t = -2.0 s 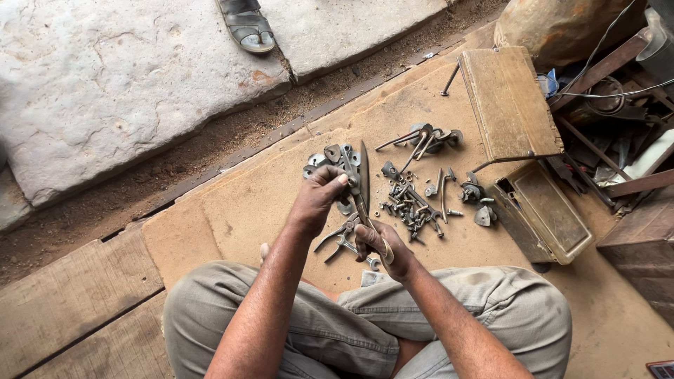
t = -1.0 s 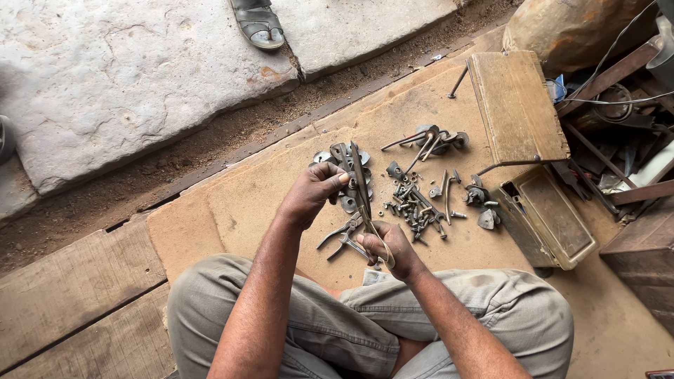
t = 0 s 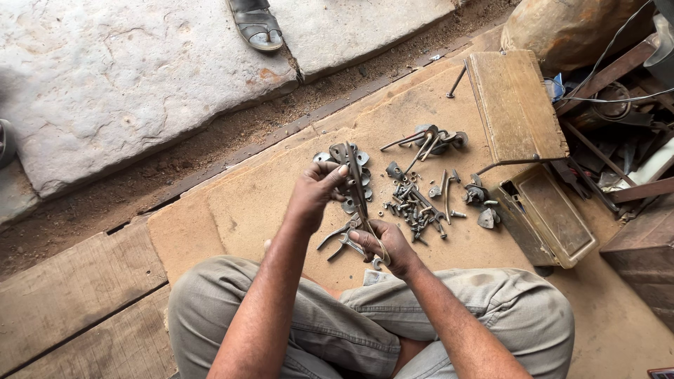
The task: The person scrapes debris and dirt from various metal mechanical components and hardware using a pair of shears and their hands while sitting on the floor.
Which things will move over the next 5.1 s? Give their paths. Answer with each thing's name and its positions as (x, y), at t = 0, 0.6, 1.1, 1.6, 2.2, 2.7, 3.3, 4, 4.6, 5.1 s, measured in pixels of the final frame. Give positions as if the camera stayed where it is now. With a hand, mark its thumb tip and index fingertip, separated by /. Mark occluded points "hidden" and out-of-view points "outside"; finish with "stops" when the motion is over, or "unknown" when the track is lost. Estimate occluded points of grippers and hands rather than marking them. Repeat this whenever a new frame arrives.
left hand: (344, 168)/(341, 173) (355, 184)/(351, 195) (351, 181)/(349, 186) (351, 187)/(348, 190) (343, 180)/(344, 181) (356, 191)/(351, 187) (349, 197)/(346, 193) (352, 190)/(347, 189) (344, 198)/(341, 196) (334, 195)/(334, 196)
right hand: (351, 235)/(356, 240) (353, 234)/(350, 234) (363, 226)/(358, 239) (365, 232)/(359, 246) (351, 235)/(353, 238) (353, 229)/(353, 234) (351, 233)/(355, 240) (350, 231)/(352, 237) (350, 232)/(351, 237) (348, 236)/(355, 244)

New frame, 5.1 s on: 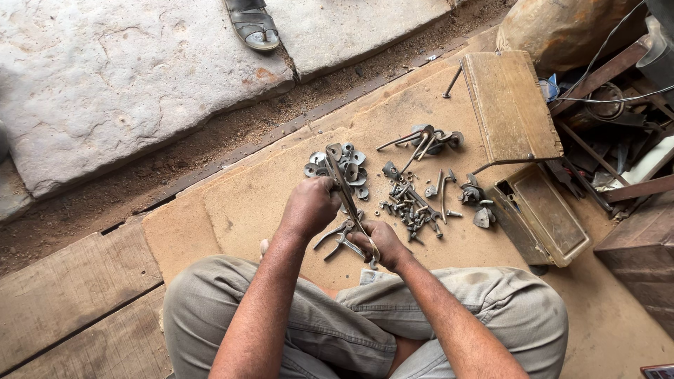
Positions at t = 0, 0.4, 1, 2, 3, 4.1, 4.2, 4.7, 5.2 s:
metal shears with brass handles: (350, 202) (372, 202) (401, 216) (396, 217) stops
small open-ended wrench: (356, 249) (356, 249) (356, 249) (369, 238) (362, 205) (348, 217) (354, 199) (347, 221) (346, 225)
small metal pivot bolt: hidden (333, 177) (336, 178) (341, 202) (335, 211) stops
left hand: (334, 194)/(334, 195) (336, 186)/(337, 181) (342, 182)/(345, 173) (344, 202)/(340, 205) (337, 216)/(329, 212) (323, 213)/(326, 210) stops
right hand: (347, 235)/(355, 243) (360, 228)/(378, 240) (419, 244)/(421, 237) (382, 245)/(380, 239) (361, 214)/(362, 212) (351, 223)/(354, 221) (355, 220)/(358, 212) (352, 225)/(358, 224) (355, 225)/(359, 225)

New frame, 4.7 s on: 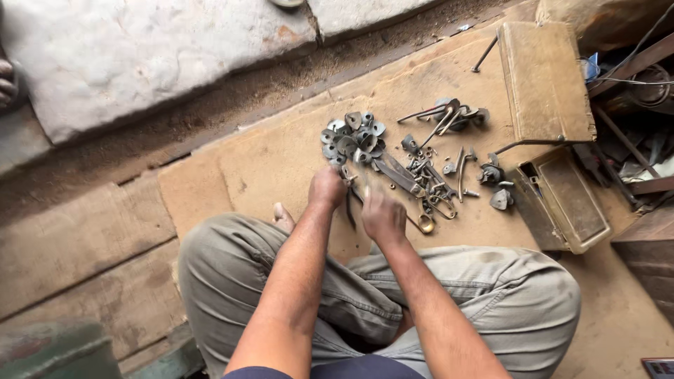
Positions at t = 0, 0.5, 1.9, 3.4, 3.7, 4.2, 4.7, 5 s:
small open-ended wrench: (363, 184) (362, 188) hidden (381, 188) stops
small metal pivot bolt: (350, 180) (347, 175) (348, 176) (360, 142) (359, 137) (362, 135) (358, 132) (355, 129)
left hand: (341, 177)/(341, 174) (339, 175)/(343, 170) (339, 177)/(344, 174) (353, 148)/(361, 144) (353, 136)/(360, 138) (361, 135)/(366, 130) (358, 130)/(358, 138) (354, 127)/(354, 136)
right hand: (367, 189)/(373, 188) (371, 189)/(374, 190) (372, 189)/(378, 185) (419, 184)/(420, 180) (419, 191)/(421, 187) (395, 208)/(399, 204) (345, 205)/(363, 187) (361, 208)/(368, 198)

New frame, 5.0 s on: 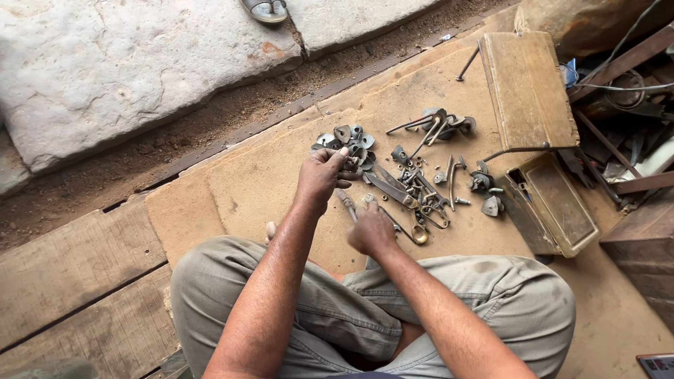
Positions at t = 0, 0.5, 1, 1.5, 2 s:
metal pliers: (349, 206) (379, 174) (360, 179) stops
right hand: (356, 228)/(363, 218) (386, 214)/(378, 198) (366, 217)/(350, 187) (363, 218)/(347, 197) (366, 220)/(348, 196)

